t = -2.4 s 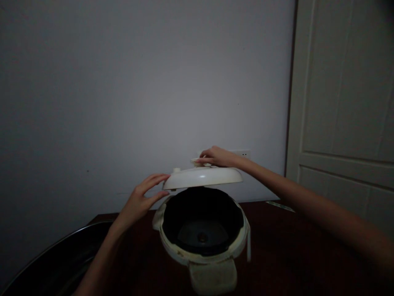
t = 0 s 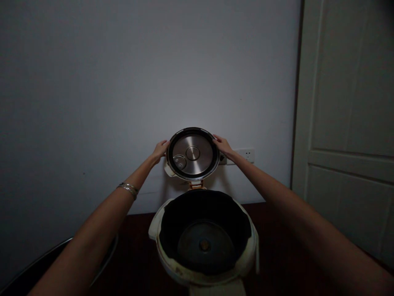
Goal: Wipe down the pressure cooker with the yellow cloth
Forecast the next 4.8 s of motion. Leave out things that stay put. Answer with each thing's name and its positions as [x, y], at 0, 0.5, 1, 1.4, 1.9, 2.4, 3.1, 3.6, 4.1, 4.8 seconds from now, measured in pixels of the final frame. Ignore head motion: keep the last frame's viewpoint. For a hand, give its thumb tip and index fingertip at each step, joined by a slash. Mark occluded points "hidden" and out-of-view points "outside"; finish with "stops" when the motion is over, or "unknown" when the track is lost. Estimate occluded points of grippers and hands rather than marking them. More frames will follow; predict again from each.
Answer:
yellow cloth with dark gray backing: hidden hidden outside outside [298, 250] [246, 211] [242, 204] [255, 271] outside outside
left hand: [172, 142]/[172, 144] [160, 152]/[162, 152] [150, 199]/[154, 196] [151, 216]/[156, 210] [155, 218]/[160, 209] stops
right hand: [212, 139]/[211, 136] [213, 176]/[202, 170] outside outside [302, 259]/[296, 231] [253, 211]/[240, 213] [244, 207]/[239, 214] [257, 289]/[250, 244] outside outside

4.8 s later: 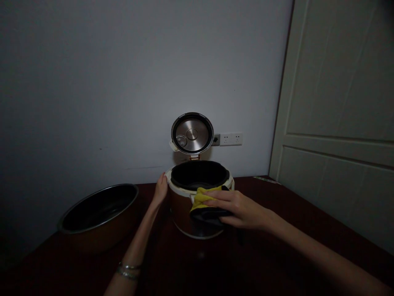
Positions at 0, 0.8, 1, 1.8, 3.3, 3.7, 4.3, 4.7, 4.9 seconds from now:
yellow cloth with dark gray backing: [207, 205] [234, 210] [234, 222] [154, 215] [169, 194] [157, 192] [172, 207] [209, 215] [224, 204]
right hand: [218, 218]/[201, 205] [247, 212]/[230, 200] [242, 220]/[229, 206] [219, 237]/[213, 237] [225, 246]/[221, 244] [225, 248]/[221, 245] [224, 252]/[220, 249] [230, 249]/[228, 252] [244, 238]/[242, 244]

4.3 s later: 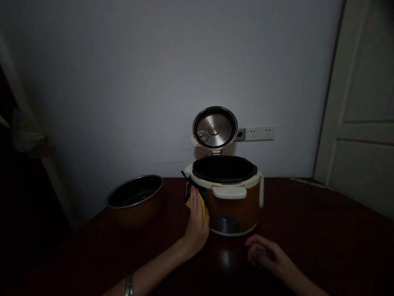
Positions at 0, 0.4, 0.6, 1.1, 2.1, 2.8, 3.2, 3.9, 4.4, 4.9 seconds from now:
yellow cloth with dark gray backing: [193, 197] [232, 209] [250, 201] [265, 203] hidden [252, 203] [249, 220] [223, 214] [223, 213] [226, 227]
left hand: [204, 210]/[197, 190] [238, 226]/[250, 212] [253, 218]/[263, 205] [271, 232]/[271, 224] [230, 190]/[219, 203] [229, 194]/[214, 195] [230, 195]/[214, 195] [230, 193]/[214, 195] [229, 194]/[215, 196] [231, 203]/[222, 210]
right hand: [250, 252]/[245, 249] [258, 250]/[255, 253] [276, 241]/[273, 248] [305, 234]/[298, 235] unknown

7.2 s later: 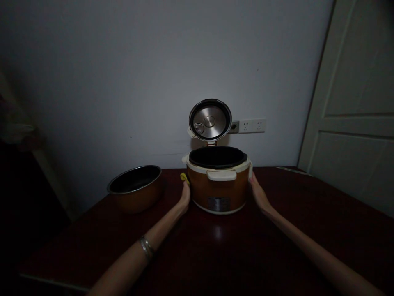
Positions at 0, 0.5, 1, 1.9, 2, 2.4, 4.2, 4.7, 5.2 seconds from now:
yellow cloth with dark gray backing: hidden [206, 204] [241, 198] [244, 202] [245, 201] [216, 195] [252, 160] [230, 165] [207, 171]

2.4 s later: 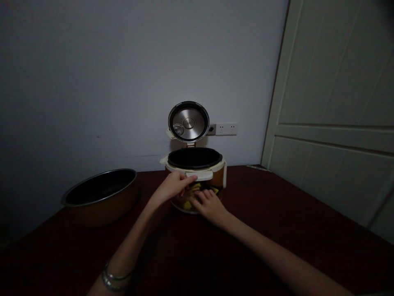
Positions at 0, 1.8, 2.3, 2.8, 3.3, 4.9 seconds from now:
yellow cloth with dark gray backing: [195, 196] [227, 160] [208, 166] [186, 172] [162, 180] [220, 150]
left hand: [197, 176]/[187, 190] [197, 177]/[187, 188] [196, 177]/[188, 187] [189, 168]/[180, 179] [155, 153]/[155, 161] [164, 157]/[167, 161]
right hand: [197, 203]/[190, 200] [224, 160]/[216, 163] unknown

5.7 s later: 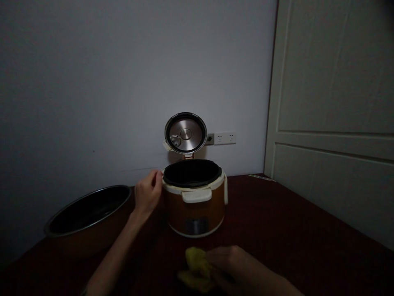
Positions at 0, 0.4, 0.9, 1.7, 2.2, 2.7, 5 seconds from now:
yellow cloth with dark gray backing: [198, 212] [177, 262] [143, 178] [164, 210] [204, 253] [242, 218] hidden
left hand: [159, 175]/[161, 177] [180, 265]/[187, 239] [145, 186]/[144, 177] [173, 215]/[176, 195] [203, 252]/[209, 232] [186, 235]/[189, 238] unknown

